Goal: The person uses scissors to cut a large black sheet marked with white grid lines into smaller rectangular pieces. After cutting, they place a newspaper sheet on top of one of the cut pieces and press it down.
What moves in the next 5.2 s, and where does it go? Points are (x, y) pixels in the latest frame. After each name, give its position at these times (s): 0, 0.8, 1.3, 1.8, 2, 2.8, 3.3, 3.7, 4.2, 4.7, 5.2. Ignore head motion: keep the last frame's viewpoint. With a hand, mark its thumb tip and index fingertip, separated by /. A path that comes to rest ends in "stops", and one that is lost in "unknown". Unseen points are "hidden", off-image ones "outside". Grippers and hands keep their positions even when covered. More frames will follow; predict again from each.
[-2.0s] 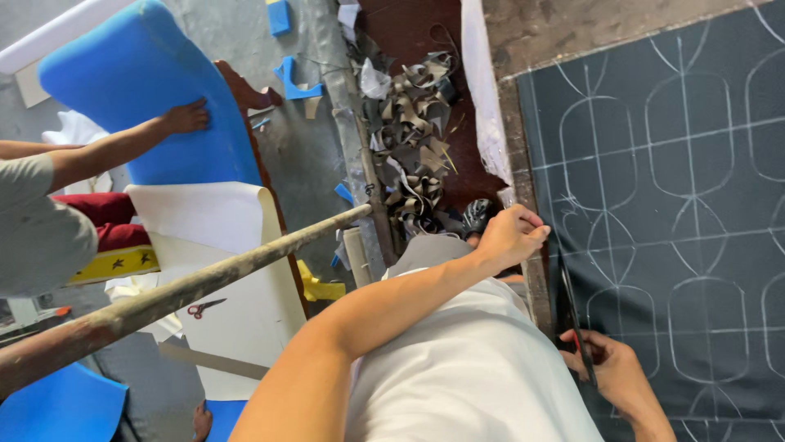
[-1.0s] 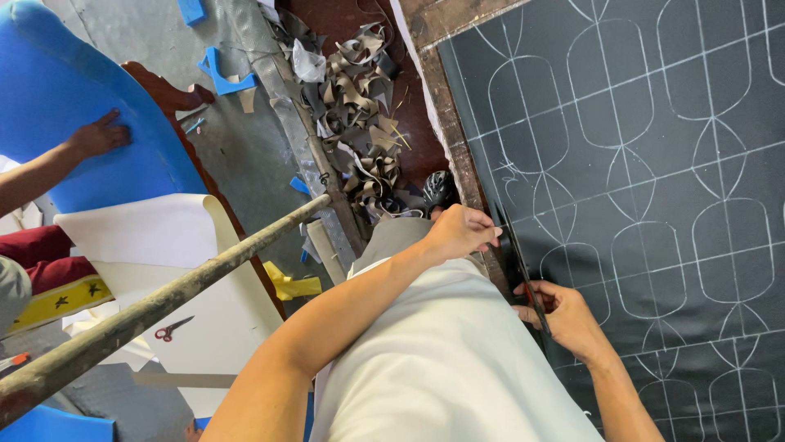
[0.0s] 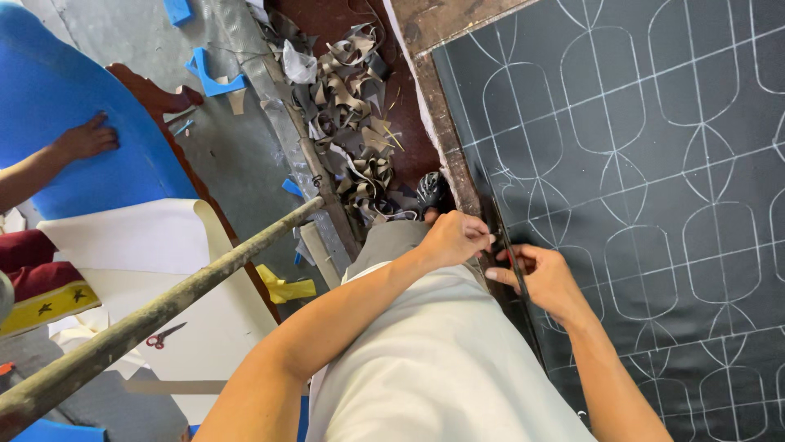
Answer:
large scissors with red and black handles: (505, 238) (497, 204) (483, 167) (477, 145) (473, 138) (469, 130) (477, 138) (484, 155) (538, 155) (475, 287) (464, 253)
narrow black offcut strip: (494, 243) (493, 248) (495, 243) (495, 242) (495, 240) (496, 243) (499, 255) (487, 269) (435, 146) hidden hidden
left hand: (490, 239)/(490, 240) (485, 246)/(487, 241) (489, 245)/(486, 244) (489, 246)/(486, 245) (489, 246)/(485, 244) (488, 247)/(487, 243) (490, 253)/(489, 245) (480, 266)/(475, 263) (354, 103)/(373, 111) (488, 17)/outside (525, 207)/(587, 178)
right hand: (491, 275)/(500, 262) (477, 233)/(486, 226) (467, 202)/(476, 200) (459, 180)/(468, 177) (457, 177)/(467, 174) (448, 158)/(460, 158) (453, 167)/(468, 169) (459, 187)/(471, 186) (503, 199)/(507, 187) (439, 306)/(443, 298) (422, 253)/(425, 252)

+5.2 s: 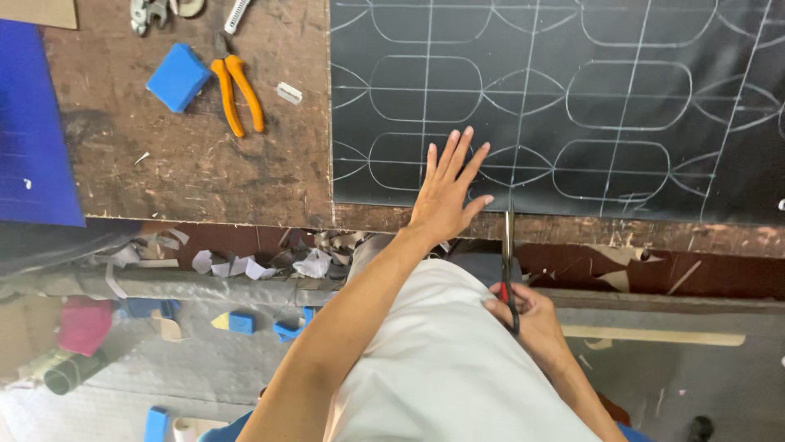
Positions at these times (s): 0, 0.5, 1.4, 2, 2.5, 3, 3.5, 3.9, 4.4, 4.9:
large scissors with red and black handles: (509, 264) (509, 255) (508, 239) (513, 207) (519, 175) (525, 129) (534, 79) (540, 31) outside outside
left hand: (490, 201)/(487, 145) (493, 205)/(488, 145) (494, 210)/(489, 145) (492, 211)/(494, 148) (486, 210)/(502, 156) (492, 207)/(497, 165) (492, 206)/(503, 156) (492, 205)/(504, 155) stops
right hand: (488, 305)/(491, 296) (482, 293)/(489, 282) (479, 272)/(489, 264) (485, 243)/(495, 237) (490, 207)/(499, 204) (495, 163)/(502, 163) (502, 114)/(511, 119) (509, 66)/(518, 74) (512, 16)/(524, 25) outside

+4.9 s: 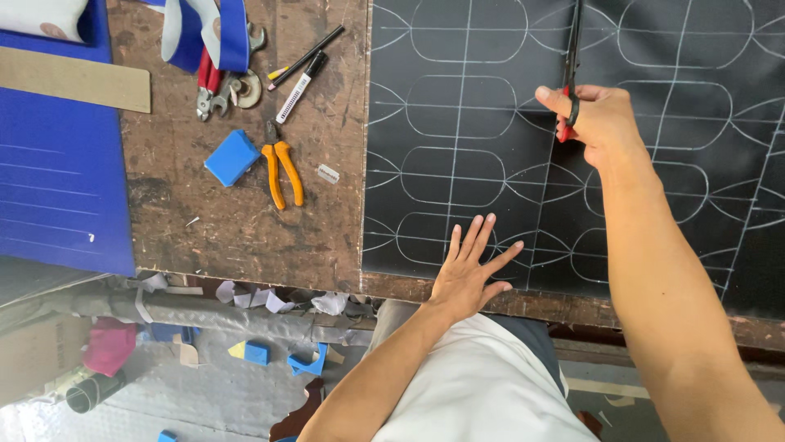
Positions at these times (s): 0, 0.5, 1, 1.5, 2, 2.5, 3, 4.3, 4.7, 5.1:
large scissors with red and black handles: (572, 64) (575, 34) (573, 29) (605, 83) (722, 386) (731, 366) (731, 364) (727, 359) (736, 344) (743, 331)
left hand: (513, 286)/(523, 242) (512, 286)/(522, 241) (511, 286)/(522, 241) (515, 293)/(526, 247) (608, 280)/(613, 246) (737, 308)/(756, 247) (736, 315)/(759, 251) stops
right hand: (541, 94)/(554, 101) (544, 60)/(562, 67) (544, 56)/(557, 69) (579, 120)/(588, 129) (711, 431)/(705, 416) (714, 411)/(708, 392) (709, 406)/(708, 392) (702, 400)/(704, 390) (708, 383)/(714, 374) (713, 365)/(718, 357)

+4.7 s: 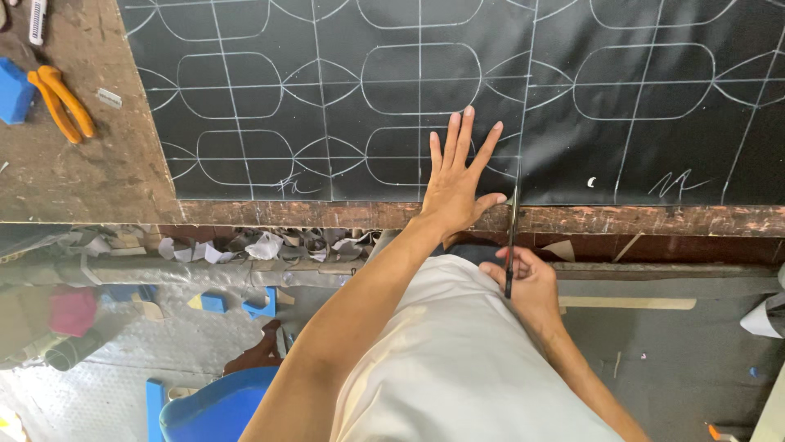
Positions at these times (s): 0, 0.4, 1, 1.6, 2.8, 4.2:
large scissors with red and black handles: (513, 230) (515, 216) (520, 171) (527, 122) outside outside
right hand: (483, 269)/(495, 261) (485, 252)/(496, 245) (492, 207)/(502, 205) (496, 164)/(506, 158) (506, 23)/(517, 27) outside

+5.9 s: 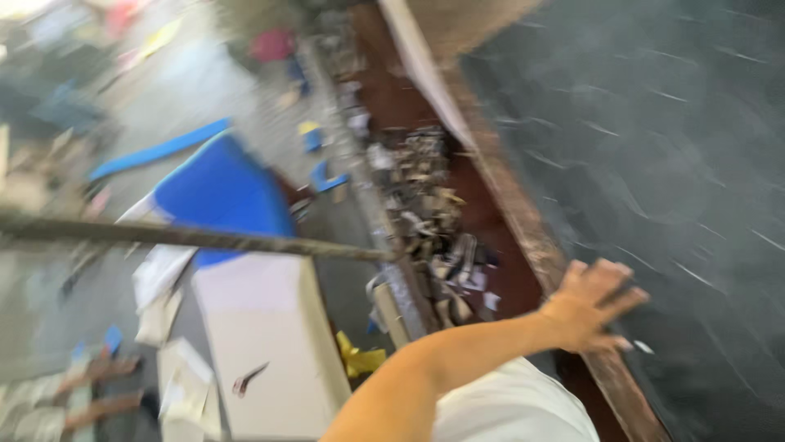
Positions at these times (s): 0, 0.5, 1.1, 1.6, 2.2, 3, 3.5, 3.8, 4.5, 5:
left hand: (623, 348)/(642, 295) outside outside outside outside outside outside outside outside outside

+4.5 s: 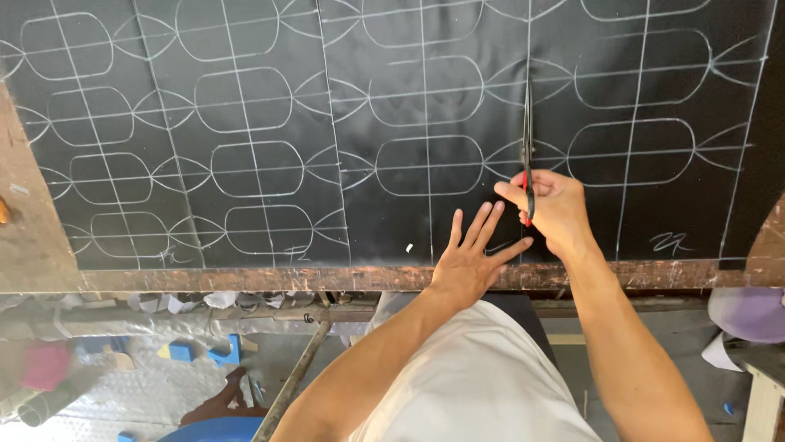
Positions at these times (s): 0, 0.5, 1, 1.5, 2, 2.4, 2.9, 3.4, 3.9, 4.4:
large scissors with red and black handles: (529, 150) (532, 93) (532, 26) outside outside outside outside outside outside outside
left hand: (504, 268)/(532, 237) (508, 274)/(531, 238) (508, 275)/(527, 239) (505, 274)/(527, 241) (506, 273)/(526, 241) (515, 264)/(531, 236) (706, 98)/(727, 56) outside outside outside
right hand: (500, 186)/(513, 186) (502, 131)/(515, 133) (501, 64)/(513, 68) (500, 18)/(515, 25) (500, 14)/(514, 20) (589, 29)/(593, 39) outside outside outside outside

